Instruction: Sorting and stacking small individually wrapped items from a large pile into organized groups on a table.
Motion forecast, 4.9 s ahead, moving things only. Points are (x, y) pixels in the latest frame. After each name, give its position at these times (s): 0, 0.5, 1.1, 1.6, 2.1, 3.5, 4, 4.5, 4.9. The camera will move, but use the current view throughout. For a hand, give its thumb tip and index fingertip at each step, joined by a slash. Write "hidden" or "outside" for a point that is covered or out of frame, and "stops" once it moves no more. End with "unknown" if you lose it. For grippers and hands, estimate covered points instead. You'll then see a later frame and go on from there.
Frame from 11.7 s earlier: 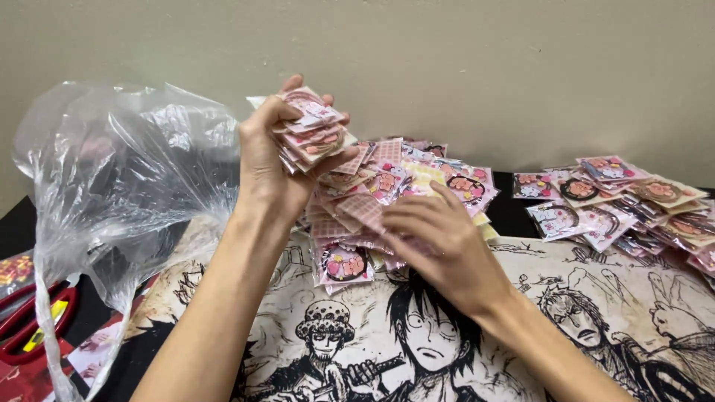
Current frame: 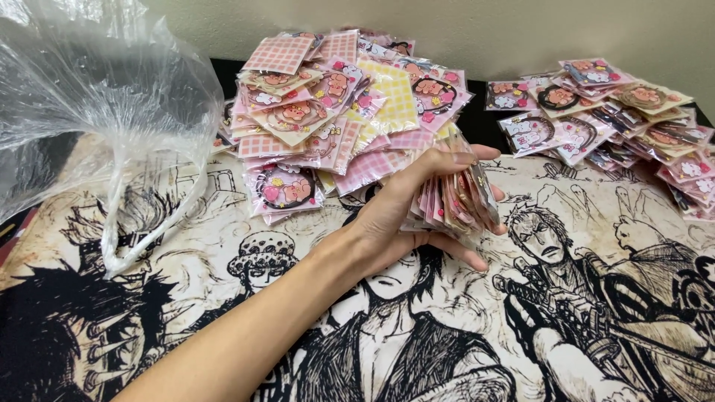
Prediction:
stack of wrapped packets: (456, 192) (455, 189) (465, 176) (475, 125) (538, 102) (479, 52) (487, 65) (484, 73) (470, 83)
packet with black hair tie and white charms: hidden hidden hidden (504, 116) (666, 27) (628, 82) stops
left hand: (464, 165)/(499, 154) (462, 165)/(498, 152) (475, 148)/(510, 122) (487, 68)/(516, 78) (550, 42)/(568, 49) outside/(506, 28) (513, 8)/(520, 27) (513, 16)/(510, 36) (502, 36)/(499, 46)

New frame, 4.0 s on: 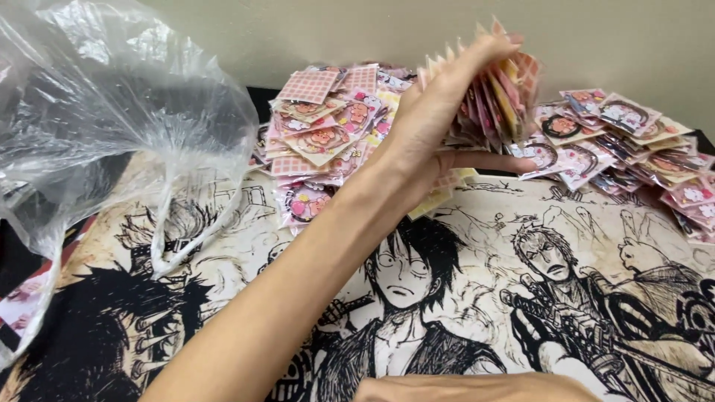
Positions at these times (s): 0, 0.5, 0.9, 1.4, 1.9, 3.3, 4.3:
stack of wrapped packets: (492, 96) (489, 103) (477, 111) (505, 147) (498, 165) (474, 135) (492, 159)
pink packet with orange charms: hidden hidden hidden (536, 145) (659, 68) (572, 97) (572, 97)
left hand: (511, 53)/(521, 63) (511, 60)/(513, 71) (503, 75)/(503, 78) (532, 119)/(536, 121) (528, 115)/(531, 137) (503, 101)/(491, 119) (531, 116)/(532, 124)

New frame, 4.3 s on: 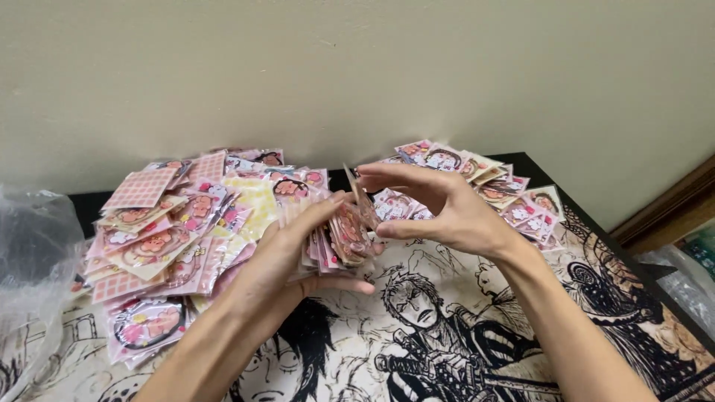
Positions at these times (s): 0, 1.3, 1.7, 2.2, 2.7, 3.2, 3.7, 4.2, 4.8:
stack of wrapped packets: (332, 237) (333, 219) (316, 212) (323, 209) stops
yellow packet with brown hair tie: (361, 198) (425, 172) stops
left hand: (342, 199)/(367, 192) (327, 201)/(366, 172) (309, 182)/(340, 183) (320, 180)/(345, 183) (315, 183)/(346, 170) (318, 184)/(347, 173) (322, 181)/(342, 183) (322, 183)/(342, 181) (315, 187)/(342, 177)
right hand: (382, 234)/(362, 169) (337, 264)/(327, 158) (333, 266)/(325, 167) outside outside outside outside outside outside

